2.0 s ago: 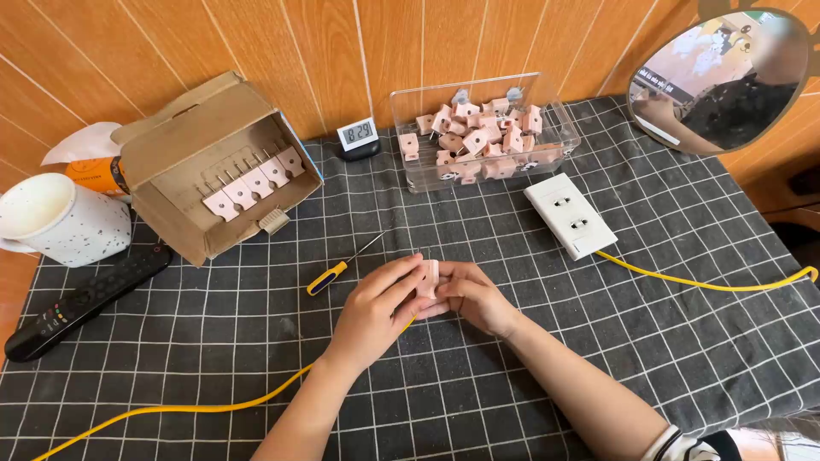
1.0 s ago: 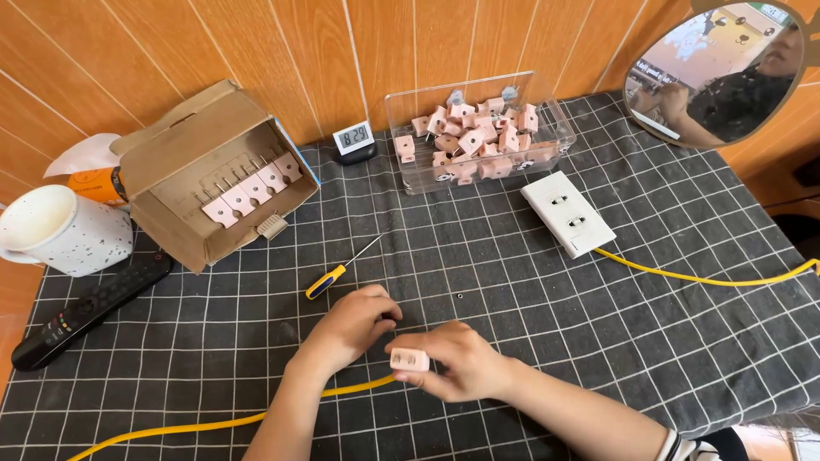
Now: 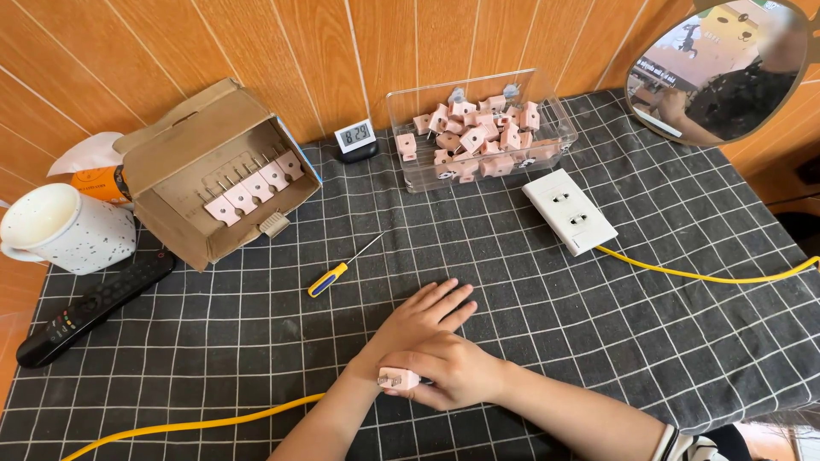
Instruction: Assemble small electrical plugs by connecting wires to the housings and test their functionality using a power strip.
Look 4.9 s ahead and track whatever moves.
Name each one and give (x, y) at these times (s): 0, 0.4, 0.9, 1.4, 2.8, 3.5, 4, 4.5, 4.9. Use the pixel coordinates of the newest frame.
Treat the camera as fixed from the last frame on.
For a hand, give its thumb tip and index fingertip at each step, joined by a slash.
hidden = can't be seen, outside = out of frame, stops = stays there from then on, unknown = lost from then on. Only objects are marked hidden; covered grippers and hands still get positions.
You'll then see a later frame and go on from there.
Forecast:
pink plug with yellow cord: (397, 379) (399, 369) (401, 349) (415, 302) (416, 285) (379, 270) (387, 277) (394, 281) (401, 283)
left hand: (459, 334)/(476, 308) (431, 328)/(431, 321) (401, 308)/(393, 311) (389, 299)/(393, 303) (414, 293)/(406, 282) (389, 277)/(379, 248) (389, 279)/(383, 251) (395, 283)/(393, 255) (398, 286)/(397, 260)
right hand: (390, 392)/(382, 368) (395, 383)/(387, 359) (393, 371)/(387, 345) (396, 313)/(402, 315) (410, 302)/(423, 250) (401, 324)/(386, 295) (409, 311)/(408, 305) (422, 292)/(425, 292) (409, 287)/(405, 289)

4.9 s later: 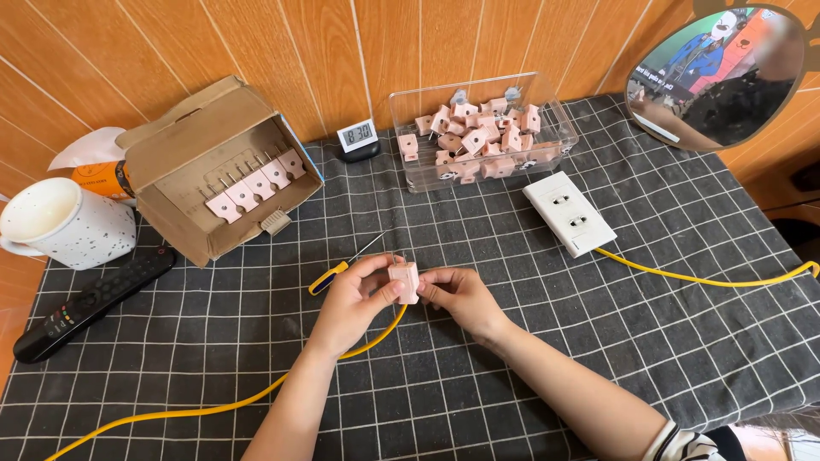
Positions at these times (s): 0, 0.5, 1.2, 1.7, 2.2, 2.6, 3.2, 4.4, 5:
pink plug with yellow cord: (405, 282) (412, 293) (420, 272) (450, 240) (449, 244) (449, 246) (446, 248) stops
yellow-handled screwdriver: (341, 266) (341, 266) (341, 266) (364, 254) (388, 279) (401, 280) (395, 278) stops
left hand: (403, 284)/(402, 259) (414, 293)/(415, 269) (386, 276)/(385, 259) (359, 262)/(366, 246) (388, 275)/(389, 273) (405, 292)/(405, 288) (391, 282)/(380, 265) (393, 281)/(399, 270) (385, 281)/(406, 272)
right hand: (413, 286)/(409, 287) (415, 284)/(407, 287) (410, 291)/(414, 279) (442, 253)/(446, 246) (440, 260)/(446, 251) (443, 262)/(450, 254) (441, 261)/(448, 253) (438, 264)/(450, 252) (435, 268)/(447, 256)

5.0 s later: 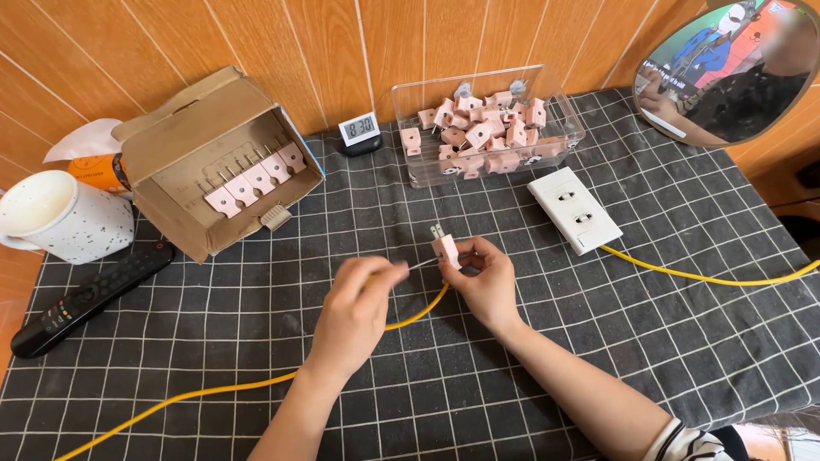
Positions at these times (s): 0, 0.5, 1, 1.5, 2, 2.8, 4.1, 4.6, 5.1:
pink plug with yellow cord: (446, 250) (447, 251) (448, 249) (453, 247) (449, 251) (449, 248) (451, 235) stops
yellow-handled screwdriver: (397, 273) (402, 276) (394, 278) (394, 272) (399, 274) (390, 273) (356, 248) (391, 276) (389, 280)
left hand: (386, 279)/(408, 270) (393, 284)/(397, 303) (388, 279)/(386, 265) (407, 288)/(400, 262) (397, 284)/(406, 288) (374, 263)/(385, 265) (354, 253)/(351, 243) (394, 283)/(391, 267) (393, 280)/(388, 275)
right hand: (437, 265)/(449, 253) (438, 267)/(449, 255) (437, 266)/(449, 256) (444, 262)/(457, 251) (441, 263)/(455, 255) (444, 262)/(458, 253) (438, 247)/(445, 238) (446, 245)/(449, 232) (444, 246)/(447, 231)

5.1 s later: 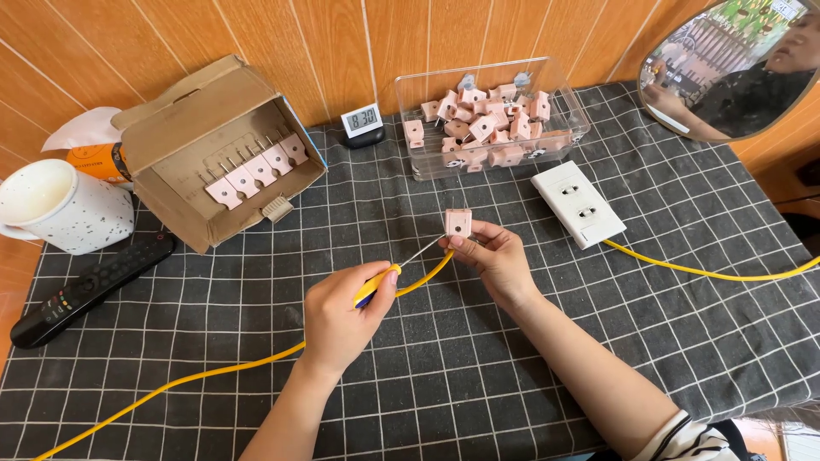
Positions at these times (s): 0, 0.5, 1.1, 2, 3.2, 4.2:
pink plug with yellow cord: (457, 224) (455, 225) (450, 235) (446, 241) (453, 245) (417, 264)
yellow-handled screwdriver: (393, 270) (405, 274) (413, 271) (392, 269) (340, 261) (340, 261)
white power strip with yellow cord: (578, 204) (578, 204) (578, 204) (578, 204) (578, 204) (556, 202)
left hand: (397, 270)/(392, 265) (409, 278)/(402, 268) (407, 286)/(421, 290) (386, 266)/(388, 262) (476, 345)/(484, 319) (418, 276)/(410, 258)
right hand: (448, 238)/(450, 223) (445, 241)/(448, 225) (441, 252)/(454, 234) (438, 256)/(451, 241) (462, 236)/(438, 222) (533, 221)/(577, 197)

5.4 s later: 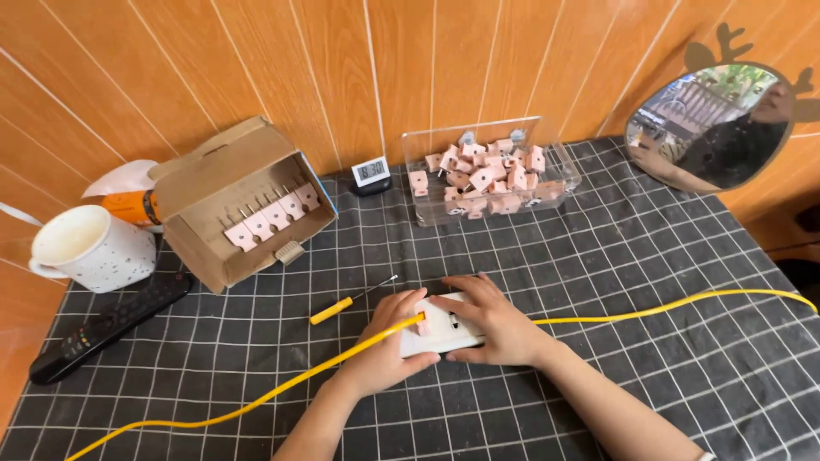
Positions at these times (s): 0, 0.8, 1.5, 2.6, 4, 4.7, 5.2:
left hand: (434, 359)/(423, 292) (439, 353)/(417, 276) (438, 353)/(428, 294) (439, 355)/(418, 279) (438, 353)/(427, 293) stops
right hand: (447, 359)/(432, 299) (449, 353)/(446, 270) (447, 351)/(436, 291) (449, 354)/(439, 282) stops

